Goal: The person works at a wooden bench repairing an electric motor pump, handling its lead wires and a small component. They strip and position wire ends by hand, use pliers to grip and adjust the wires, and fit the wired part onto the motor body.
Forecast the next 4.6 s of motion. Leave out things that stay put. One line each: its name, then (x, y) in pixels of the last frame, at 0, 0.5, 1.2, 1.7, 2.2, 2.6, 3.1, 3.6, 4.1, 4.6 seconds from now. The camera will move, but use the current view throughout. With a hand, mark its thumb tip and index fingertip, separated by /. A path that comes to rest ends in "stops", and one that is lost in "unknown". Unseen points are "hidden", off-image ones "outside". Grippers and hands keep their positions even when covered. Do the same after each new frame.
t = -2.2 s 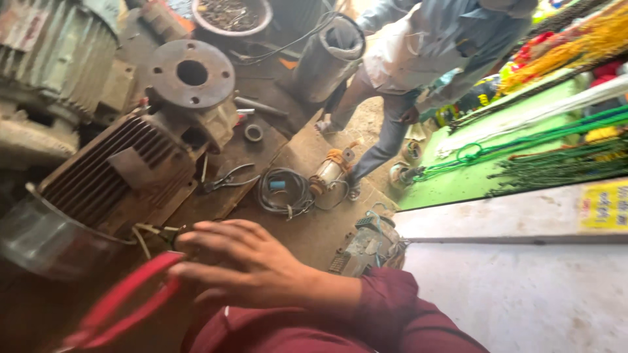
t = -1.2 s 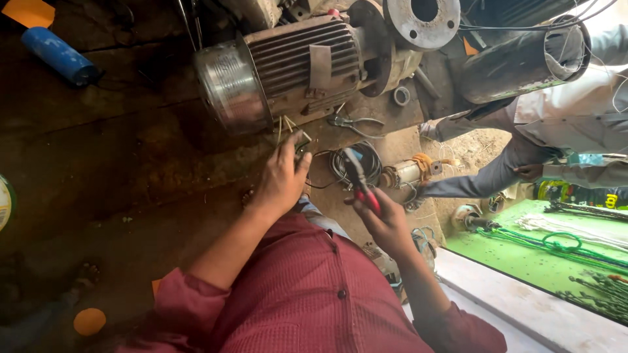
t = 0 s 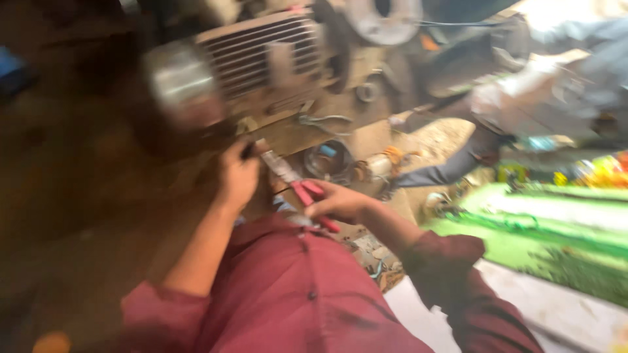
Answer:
red-handled pliers: (296, 186) (284, 172) (376, 106) (396, 67) (391, 75) stops
roll of black electrical tape: (366, 92) (366, 92) (366, 92) (373, 88) (335, 125) (314, 151) (307, 139) (267, 141) (263, 140) (266, 128)
bunch of cream-sleeved motor lead wires: (246, 129) (252, 132) (259, 130) (256, 127) (261, 124) (261, 124) (257, 125) stops
left hand: (262, 141)/(263, 136) (261, 146)/(258, 149) (254, 148)/(246, 143) (244, 143)/(246, 149) (281, 157)/(265, 149) (311, 161)/(305, 155) (276, 153)/(262, 148) (254, 154)/(238, 149) (256, 160)/(246, 154) (256, 152)/(249, 152)
right hand: (303, 209)/(297, 181) (301, 194)/(303, 172) (379, 122)/(391, 110) (379, 99)/(383, 84) (354, 132)/(346, 126) (324, 167)/(323, 154) (319, 146)/(311, 141) (270, 153)/(265, 147) (284, 141)/(268, 134) (274, 137)/(263, 113)

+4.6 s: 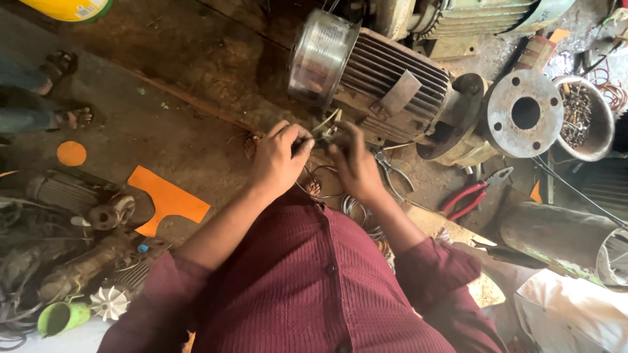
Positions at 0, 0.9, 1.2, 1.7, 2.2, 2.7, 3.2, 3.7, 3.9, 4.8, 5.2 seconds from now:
roll of black electrical tape: (336, 134) (311, 127) (301, 138) (315, 125) (297, 135) (306, 138) (304, 148) (316, 125) (311, 132) (312, 152) (308, 128)
left hand: (311, 142)/(306, 138) (312, 129)/(306, 131) (311, 135)/(303, 131) (319, 132)/(314, 132) (305, 136)/(304, 127) (313, 151)/(303, 129) (317, 162)/(302, 124) (316, 153)/(315, 122) (300, 138)/(317, 109) (317, 139)/(314, 139) (313, 136)/(303, 149)
right hand: (335, 144)/(344, 120) (320, 141)/(330, 134) (336, 139)/(343, 129) (338, 136)/(344, 127) (337, 149)/(342, 120) (322, 158)/(320, 119) (323, 151)/(315, 128) (328, 149)/(331, 125) (329, 142)/(328, 128) (327, 150)/(323, 132) (327, 143)/(332, 133)

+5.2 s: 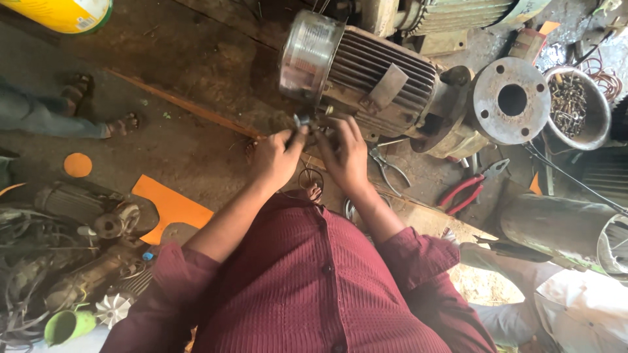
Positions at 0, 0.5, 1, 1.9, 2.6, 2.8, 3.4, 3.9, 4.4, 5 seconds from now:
roll of black electrical tape: (300, 123) (315, 124) (299, 126) (311, 137) (309, 139) (308, 140) (306, 127) (304, 115) (304, 134) (297, 124)
left hand: (306, 130)/(297, 144) (300, 131)/(293, 129) (306, 129)/(300, 135) (303, 127)/(296, 123) (300, 133)/(303, 103) (313, 132)/(307, 124) (307, 135)/(307, 107) (306, 126)/(298, 104) (303, 120)/(309, 129) (301, 118)/(295, 141)
right hand: (319, 136)/(324, 126) (327, 126)/(331, 120) (311, 147)/(319, 137) (321, 137)/(329, 130) (323, 134)/(321, 117) (322, 137)/(313, 118) (319, 132)/(322, 122) (318, 130)/(320, 119) (320, 139)/(316, 123) (306, 141)/(318, 133)

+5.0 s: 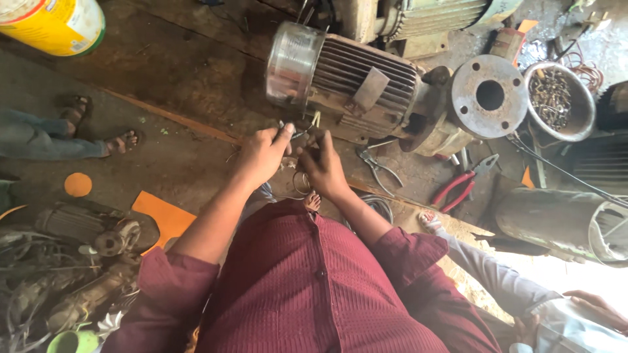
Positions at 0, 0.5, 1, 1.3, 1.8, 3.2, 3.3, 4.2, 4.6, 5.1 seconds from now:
roll of black electrical tape: (286, 131) (288, 143) (308, 143) (297, 120) (303, 121) (345, 216) (368, 158) (407, 175) stops
green wire: hidden hidden hidden hidden hidden hidden hidden (286, 154) (225, 136) (185, 156)
thin black wire: (302, 181) (302, 181) (302, 181) (302, 181) (302, 181) (302, 181) (302, 181) (317, 190) (323, 194) (317, 201)
left hand: (289, 126)/(285, 148) (295, 138)/(288, 134) (297, 128)/(288, 127) (296, 139)/(287, 135) (308, 133)/(298, 133) (327, 144)/(316, 140) (325, 148)/(312, 140) (264, 154)/(268, 151) (175, 124)/(175, 119) (87, 112)/(93, 117)
right hand: (296, 148)/(307, 139) (310, 124)/(312, 108) (306, 137)/(318, 129) (309, 123)/(314, 108) (307, 138)/(304, 128) (361, 229)/(353, 220) (377, 194)/(374, 176) (320, 205)/(325, 199) (344, 229)/(349, 224) (327, 225)/(334, 223)

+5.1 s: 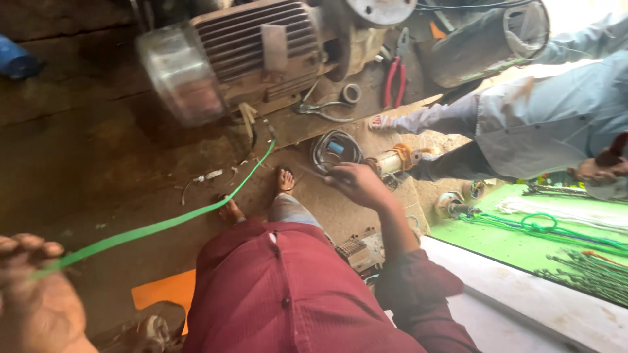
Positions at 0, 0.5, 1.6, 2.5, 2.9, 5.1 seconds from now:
green wire: (167, 224) (281, 203) (272, 215) (285, 206) (300, 189) (267, 210)
thin black wire: (304, 169) (307, 151) (302, 164) stops
small orange paper scrap: (437, 30) (437, 30) hidden hidden (440, 47) hidden
left hand: (37, 264)/(46, 263) (190, 225)/(186, 217) (209, 246)/(212, 238) (236, 235)/(233, 229) (260, 206)/(254, 198) (209, 212)/(207, 211)
right hand: (328, 180)/(331, 174) (351, 140)/(353, 133) outside/(443, 2) outside (449, 43)/(440, 35) outside

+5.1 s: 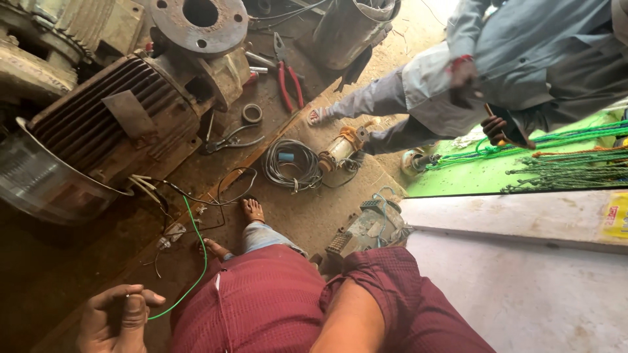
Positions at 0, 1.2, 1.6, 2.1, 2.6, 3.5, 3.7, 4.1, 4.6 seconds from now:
green wire: (204, 265) (184, 276) (198, 241) (188, 261) (178, 258) (185, 260) (186, 259) (190, 262) (191, 259)
thin black wire: (231, 199) (195, 221) (223, 211) (215, 225) (206, 223) (206, 227) (201, 227) (202, 226) (204, 221)
bunch of cream-sleeved motor lead wires: (145, 186) (145, 186) (148, 177) (141, 182) (146, 181) (148, 179) (146, 180) (147, 178) (155, 174)
left hand: (138, 298)/(138, 297) (127, 248)/(127, 237) (150, 198)/(152, 194) (138, 207)/(140, 205) (154, 203)/(153, 198) (154, 196)/(160, 193) stops
right hand: outside (181, 220)/(174, 212) (199, 198)/(189, 187) (193, 201)/(183, 192) (183, 205)/(176, 197) (179, 210)/(168, 198) (171, 198)/(161, 182) (181, 203)/(155, 192) (177, 188)/(186, 195)

